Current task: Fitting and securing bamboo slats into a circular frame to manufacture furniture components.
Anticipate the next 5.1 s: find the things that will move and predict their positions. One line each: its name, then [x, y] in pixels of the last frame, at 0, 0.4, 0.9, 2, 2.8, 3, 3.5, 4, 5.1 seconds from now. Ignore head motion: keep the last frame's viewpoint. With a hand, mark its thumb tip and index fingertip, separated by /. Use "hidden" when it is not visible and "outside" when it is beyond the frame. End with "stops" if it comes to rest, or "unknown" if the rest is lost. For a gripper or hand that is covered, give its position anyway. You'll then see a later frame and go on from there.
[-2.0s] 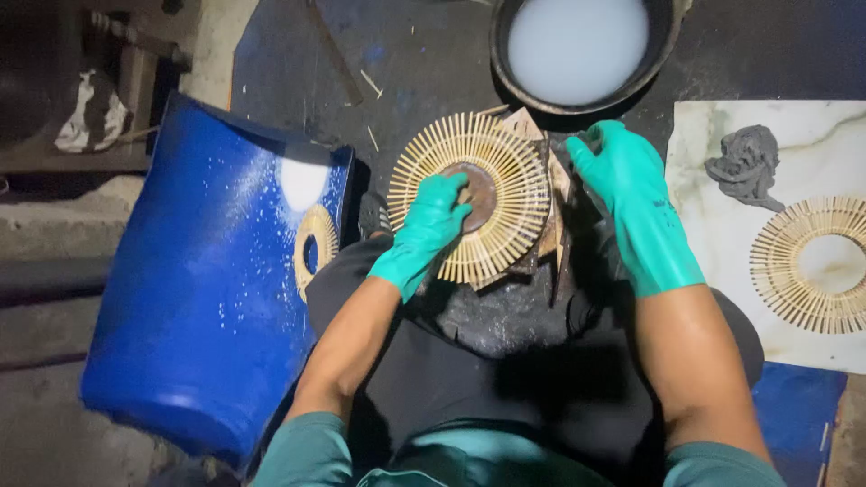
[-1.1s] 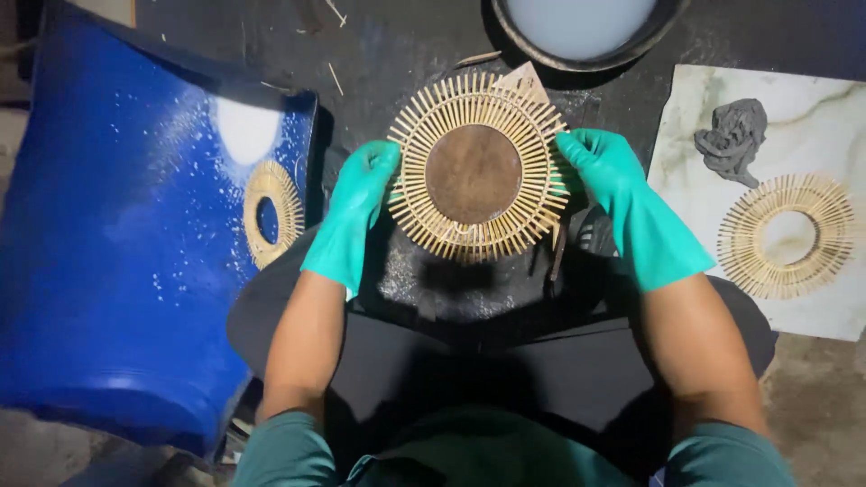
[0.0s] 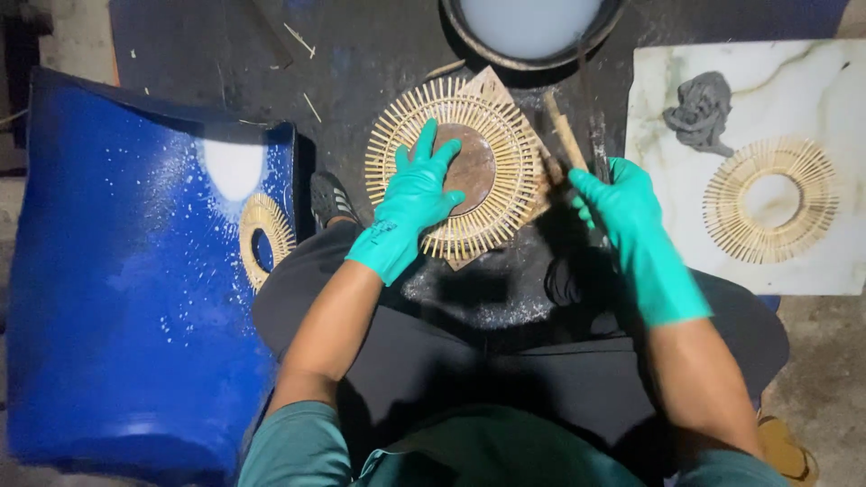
round bamboo slat frame with brown wooden center: [455, 169] [450, 168] [450, 168] [452, 154] [455, 153] [453, 157] [462, 150] [463, 155] [458, 156]
long dark metal file blade: [597, 142] [607, 194] [573, 146] [574, 129] [565, 250] [558, 256] [558, 265] [563, 251] [536, 277]
light bamboo stick: [568, 139] [532, 200] [523, 185] [548, 163] [540, 260] [535, 269] [535, 262] [536, 259] [519, 276]
left hand: [460, 203]/[457, 146] [497, 185]/[498, 166] [496, 185]/[488, 182] [467, 198]/[458, 128] [473, 194]/[456, 128] [472, 195]/[458, 130] [470, 203]/[472, 137] [470, 206]/[480, 135] [475, 201]/[477, 141]
right hand: [573, 175]/[581, 176] [558, 220]/[565, 215] [551, 182]/[558, 185] [565, 166]/[584, 171] [565, 252]/[559, 231] [562, 257]/[549, 239] [555, 260]/[551, 235] [563, 257]/[552, 236] [537, 279]/[541, 253]

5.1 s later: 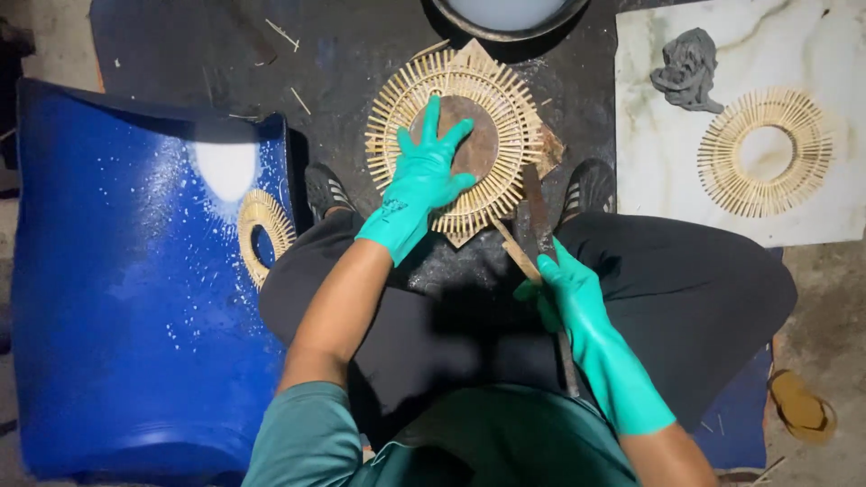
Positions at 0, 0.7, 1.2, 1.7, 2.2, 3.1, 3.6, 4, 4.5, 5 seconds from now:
long dark metal file blade: [547, 257] [699, 143] [586, 118] [652, 124] [578, 118] [664, 183] [603, 214] [644, 206] [593, 117] [641, 172]
light bamboo stick: [522, 260] [594, 177] [559, 155] [587, 151] [548, 158] [560, 174] [492, 196] [514, 196] [543, 156] [508, 182]
left hand: [473, 186]/[473, 124] [473, 179]/[445, 113] [467, 191]/[462, 110] [455, 196]/[466, 128] [462, 193]/[458, 116] [470, 178]/[452, 102] [459, 182]/[456, 111] [449, 192]/[465, 122] [462, 191]/[460, 115] [457, 183]/[462, 112]
right hand: [541, 261]/[542, 235] [629, 178]/[645, 166] [564, 150]/[584, 152] [611, 150]/[629, 156] [559, 148]/[579, 148] [601, 147]/[607, 149] [519, 188]/[506, 175] [536, 191]/[532, 176] [548, 153]/[577, 157] [534, 167]/[539, 155]

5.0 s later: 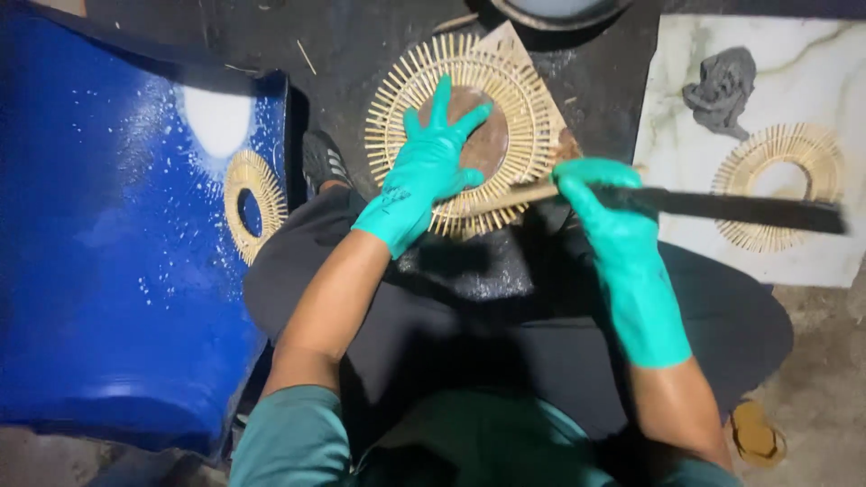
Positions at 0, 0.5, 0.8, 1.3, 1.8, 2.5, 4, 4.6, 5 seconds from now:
long dark metal file blade: [683, 203] [682, 136] [652, 129] [671, 222] [697, 146] [720, 158] [725, 189] [696, 126] [645, 114]
light bamboo stick: [534, 192] [587, 155] [569, 160] [543, 194] [588, 159] [587, 168] [578, 171] [596, 145] [575, 150]
left hand: [475, 181]/[490, 105] [483, 184]/[483, 101] [476, 188]/[485, 105] [472, 182]/[487, 107] [477, 187]/[483, 110] [477, 189]/[491, 117] [469, 197]/[490, 126] [484, 192]/[479, 114] [474, 190]/[492, 121]
right hand: [565, 180]/[572, 167] [610, 153]/[621, 162] [589, 160]/[599, 161] [569, 192]/[564, 178] [611, 165]/[614, 170] [602, 166]/[605, 171] [600, 168]/[601, 161] [619, 149]/[630, 158] [591, 147]/[608, 149]

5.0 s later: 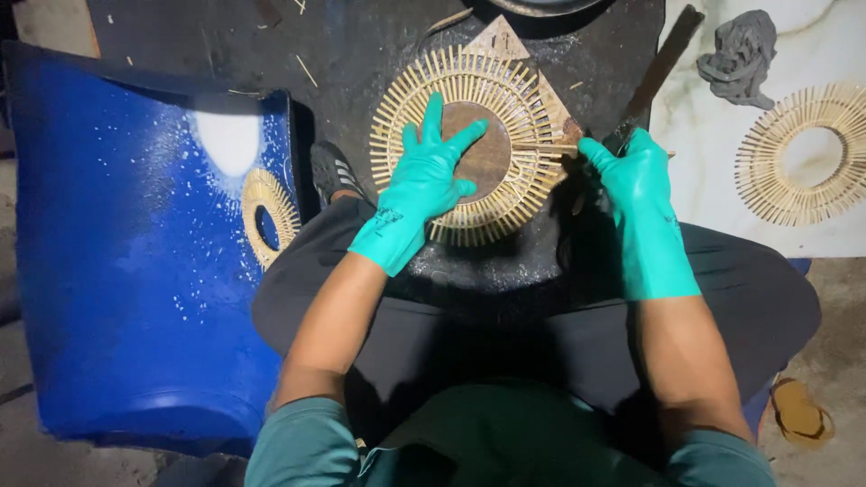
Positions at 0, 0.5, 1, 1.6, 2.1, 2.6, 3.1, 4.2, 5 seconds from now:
long dark metal file blade: [637, 108] [655, 109] [627, 115] [623, 118] [630, 111] [635, 110] [661, 202] [678, 217] [637, 130]
light bamboo stick: [568, 149] [578, 146] [569, 159] [568, 160] [571, 153] [568, 154] [538, 192] [561, 197] [576, 165]
left hand: [469, 196]/[481, 128] [481, 194]/[459, 113] [474, 197]/[477, 111] [465, 198]/[484, 117] [477, 193]/[462, 112] [467, 195]/[468, 119] [473, 184]/[475, 115] [478, 195]/[459, 133] [475, 207]/[463, 141]
right hand: [584, 145]/[603, 145] [594, 144]/[607, 140] [580, 156]/[602, 154] [578, 158]/[599, 155] [587, 148]/[619, 156] [584, 155]/[616, 164] [562, 187]/[563, 179] [576, 203]/[578, 185] [586, 163]/[607, 156]

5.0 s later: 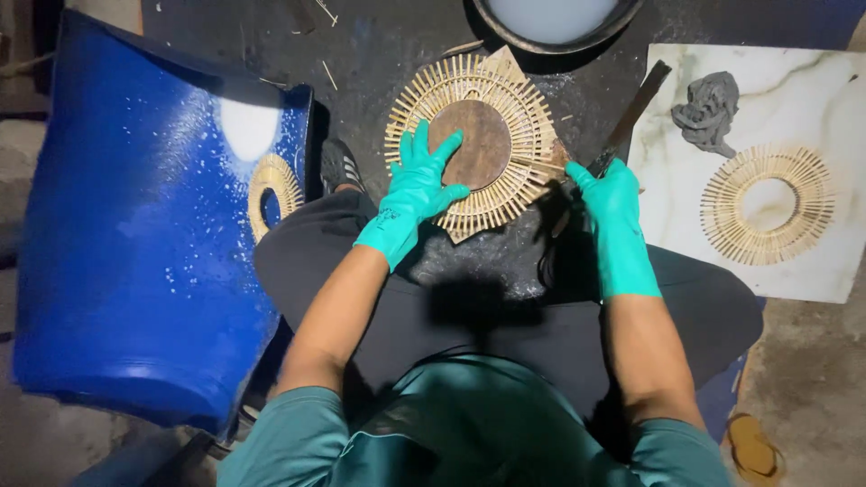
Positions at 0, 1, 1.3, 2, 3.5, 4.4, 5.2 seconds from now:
long dark metal file blade: [616, 141] [663, 179] [621, 148] [662, 205] [615, 140] [615, 133] [611, 141]
light bamboo stick: [560, 169] [567, 178] [562, 171] [541, 190] [562, 172] [565, 155] [562, 155]
left hand: [465, 196]/[460, 134] [464, 187]/[465, 137] [469, 191]/[459, 133] [469, 195]/[463, 139] [469, 195]/[476, 129] [475, 193]/[471, 118] [476, 192]/[483, 123]
right hand: [569, 166]/[588, 163] [584, 179]/[589, 170] [578, 168]/[599, 161] [554, 184]/[554, 174] [571, 169]/[584, 163] [580, 149]/[608, 144] [579, 156]/[598, 142]

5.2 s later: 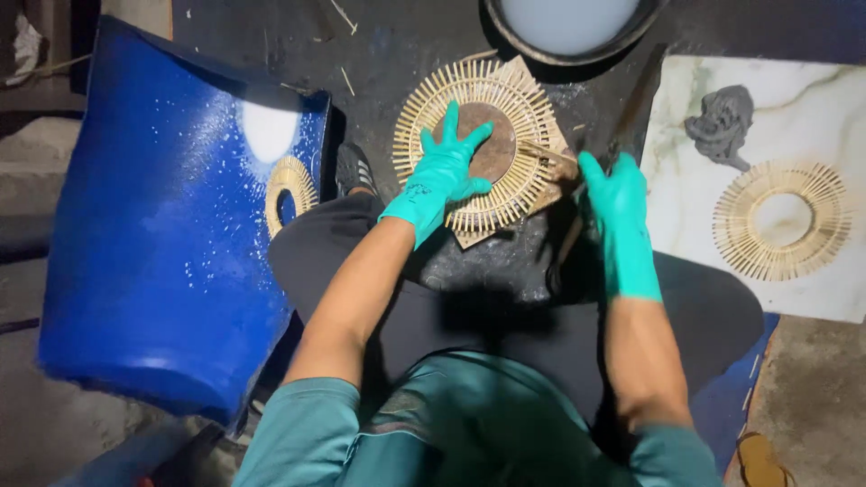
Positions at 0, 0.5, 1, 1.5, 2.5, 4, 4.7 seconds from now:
long dark metal file blade: [616, 146] [555, 251] [557, 241] [564, 236] [553, 238] [642, 182] [640, 150]
light bamboo stick: [568, 160] [533, 254] [539, 259] [538, 253] [527, 259] [552, 177] [581, 163]
left hand: [484, 195]/[491, 128] [488, 192]/[488, 124] [483, 192]/[492, 126] [486, 184]/[484, 115] [493, 174]/[471, 111] [480, 190]/[475, 127] [481, 190]/[470, 126]
right hand: [585, 159]/[603, 147] [546, 241]/[545, 216] [550, 242]/[550, 220] [555, 237]/[560, 211] [541, 247]/[547, 229] [574, 175]/[577, 166] [596, 159]/[612, 165]

